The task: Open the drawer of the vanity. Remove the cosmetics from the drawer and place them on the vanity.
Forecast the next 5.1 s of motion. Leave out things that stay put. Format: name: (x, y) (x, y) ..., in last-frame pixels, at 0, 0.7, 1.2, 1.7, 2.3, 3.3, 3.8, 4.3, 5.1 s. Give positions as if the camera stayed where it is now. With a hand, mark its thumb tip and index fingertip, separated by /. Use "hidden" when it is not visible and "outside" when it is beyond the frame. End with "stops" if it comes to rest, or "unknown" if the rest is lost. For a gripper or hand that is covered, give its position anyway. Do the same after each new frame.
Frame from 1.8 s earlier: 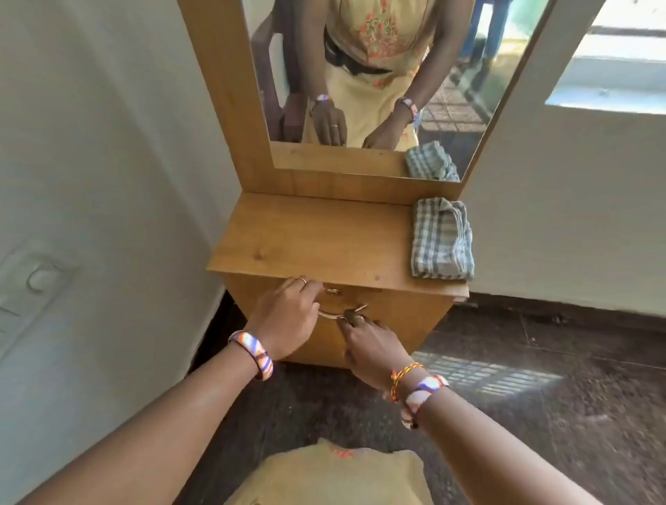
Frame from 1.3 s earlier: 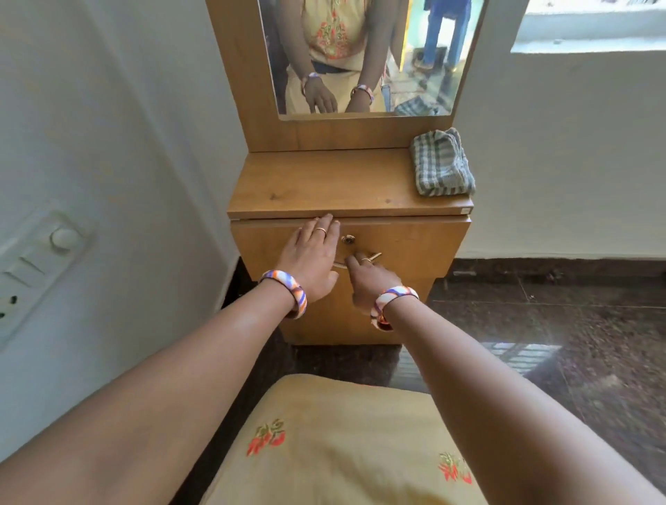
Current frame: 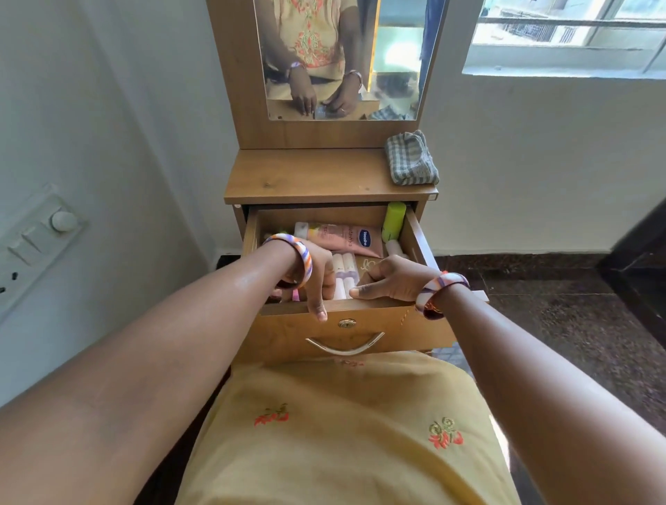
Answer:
wooden drawer: (343, 297) (341, 310) stops
beige nail polish with black cap: hidden hidden hidden hidden (271, 207) (256, 153) (255, 138) (253, 137) (251, 130)
green nail polish with black cap: hidden (287, 239) (287, 239) (287, 239) (285, 225) (286, 148) (268, 132) (263, 131) (262, 132)
left hand: (329, 314)/(325, 302) (326, 315)/(327, 317) unknown
right hand: (348, 292)/(362, 300) (362, 314)/(360, 315) unknown

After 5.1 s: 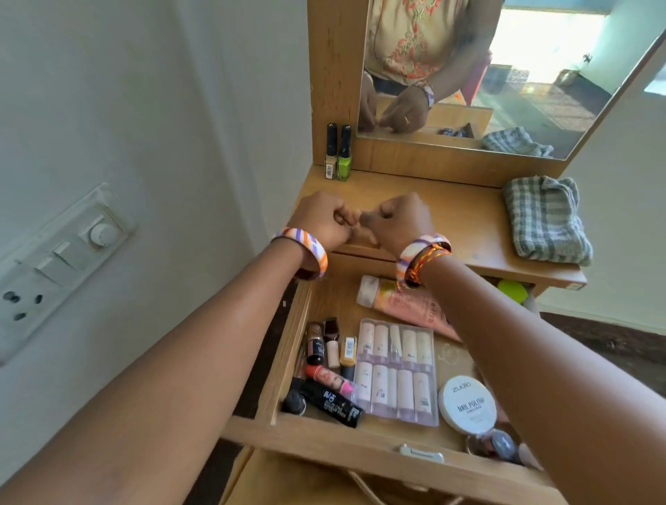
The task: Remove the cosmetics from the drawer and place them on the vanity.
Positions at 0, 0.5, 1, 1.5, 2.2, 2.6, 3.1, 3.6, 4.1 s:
bronze nail polish with black cap: (314, 345) (323, 344) (334, 343) (359, 242) (327, 191) (332, 194) (331, 165) stops
dark nail polish with pale pink cap: (332, 343) (329, 337) (325, 332) (321, 325) (370, 222) (367, 206) (349, 170) (345, 164) (345, 164)
left hand: (350, 223)/(353, 218) (320, 341)/(324, 325) (347, 343)/(331, 320) (352, 245)/(379, 241) (337, 202)/(327, 186) (338, 205)/(329, 183) (334, 180)/(319, 168) (330, 172)/(319, 163) (350, 343)/(333, 330)
right hand: (360, 212)/(369, 234) (329, 369)/(335, 340) (327, 354)/(332, 333) (314, 325)/(328, 326) (380, 181)/(385, 209) (358, 220)/(367, 204) (344, 188)/(355, 181) (351, 192)/(360, 183) (366, 266)/(389, 290)

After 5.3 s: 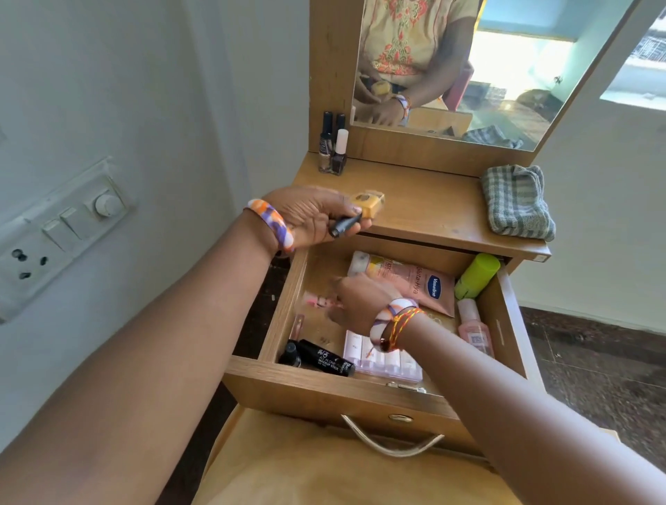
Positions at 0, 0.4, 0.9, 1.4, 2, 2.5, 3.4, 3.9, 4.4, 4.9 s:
yellow nail polish with black cap: (361, 209) (358, 182) (331, 171) (318, 157) (316, 167) stops
pink lip balm with orange cap: (319, 302) (385, 232) (370, 183) (356, 153) (336, 161) stops
small black bottle with white label: (289, 355) (289, 355) (289, 355) (289, 355) (289, 355) (289, 355) (296, 357) (359, 190) (370, 174) (379, 160)
black cosmetic tube with white lettering: (325, 360) (325, 360) (325, 360) (325, 360) (325, 360) (325, 360) (329, 361) (407, 190) (416, 172) (403, 162)
left hand: (357, 214)/(368, 208) (355, 179)/(347, 158) (340, 154)/(329, 139) (321, 152)/(311, 129) (303, 172)/(300, 157) (303, 175)/(300, 159) (307, 335)/(310, 330) (362, 169)/(353, 169) (381, 165)/(379, 149) (381, 187)/(369, 181)
right hand: (329, 304)/(336, 298) (372, 237)/(380, 232) (363, 184)/(368, 183) (349, 157)/(351, 155) (330, 171)/(338, 162) (328, 180)/(342, 166) (323, 362)/(333, 345) (396, 189)/(424, 195) (398, 196)/(406, 185) (393, 183)/(406, 174)

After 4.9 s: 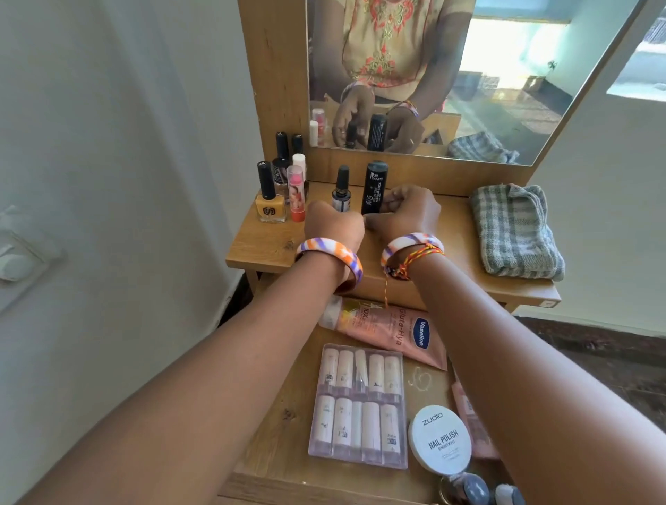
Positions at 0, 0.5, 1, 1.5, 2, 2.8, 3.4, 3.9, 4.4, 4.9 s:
small black bottle with white label: (341, 191) (345, 172) (347, 167) stops
black cosmetic tube with white lettering: (374, 188) (365, 161) stops
slim lip gloss with black cap: (252, 410) (252, 410) (252, 410) hidden hidden (331, 337) (322, 317) (340, 204) (361, 186) (365, 180)
clear case of small white tubes: (359, 405) (359, 405) (359, 405) (359, 405) (357, 399) (356, 401) (370, 374) (393, 264) (421, 242) (425, 218)
left hand: (349, 220)/(336, 211) (347, 198)/(343, 196) (373, 248)/(373, 248) (273, 407)/(282, 382) (274, 415)/(286, 392) (332, 343)/(321, 359) (336, 372)/(336, 353) (350, 232)/(332, 224) (366, 191)/(371, 214) (364, 188)/(353, 181)
right hand: (364, 213)/(379, 201) (363, 191)/(371, 187) (371, 217)/(376, 220) (343, 360)/(345, 342) (376, 386)/(385, 360) (379, 373)/(393, 358) (407, 356)/(416, 344) (391, 291)/(427, 244) (422, 277)/(441, 244) (426, 248)/(430, 211)

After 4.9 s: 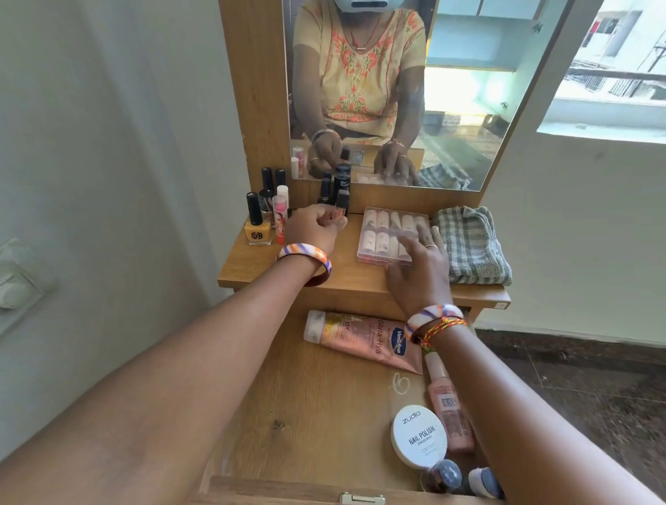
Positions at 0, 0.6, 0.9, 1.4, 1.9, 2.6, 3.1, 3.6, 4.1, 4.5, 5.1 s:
lime green bottle: (431, 344) (431, 344) (431, 344) (431, 344) (442, 342) (347, 270) (325, 233) (316, 208) (304, 199) stops
left hand: (340, 213)/(330, 208) (349, 215)/(341, 210) (343, 221)/(334, 212) (392, 351)/(408, 345) (394, 370)/(391, 347) (367, 265)/(351, 247) (322, 253)/(309, 243) (298, 247)/(304, 230) (312, 238)/(313, 221) (315, 237)/(315, 229) (405, 422)/(393, 424)
right hand: (396, 262)/(398, 231) (379, 261)/(387, 234) (379, 261)/(386, 234) (447, 309)/(437, 302) (450, 341)/(447, 317) (350, 251)/(354, 226) (328, 274)/(337, 254) (329, 250)/(329, 234) (317, 239)/(312, 225) (333, 251)/(314, 235) (421, 426)/(406, 388)

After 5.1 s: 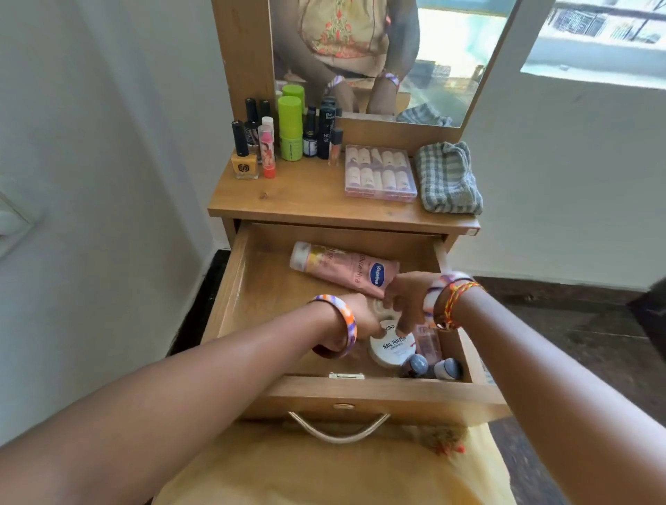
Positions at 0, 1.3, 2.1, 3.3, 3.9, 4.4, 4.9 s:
round white nail polish remover jar: (392, 344) (314, 187) (315, 159) stops
glitter nail polish with silver cap: (414, 365) (414, 365) (414, 365) (313, 174) (301, 164) stops
clear nail polish with white and dark cap: (446, 370) (446, 370) (446, 370) (355, 210) (321, 171) stops
left hand: (384, 330)/(374, 334) (311, 193)/(292, 167) (352, 221)/(353, 211) (324, 165)/(318, 150) (300, 154)/(294, 148) (395, 243)/(382, 239) (384, 307)/(380, 299)
right hand: (398, 334)/(385, 308) (325, 209)/(328, 200) (393, 313)/(387, 314) (358, 200)/(360, 188) (320, 155)/(315, 144) (391, 222)/(392, 216) (411, 303)/(413, 297)

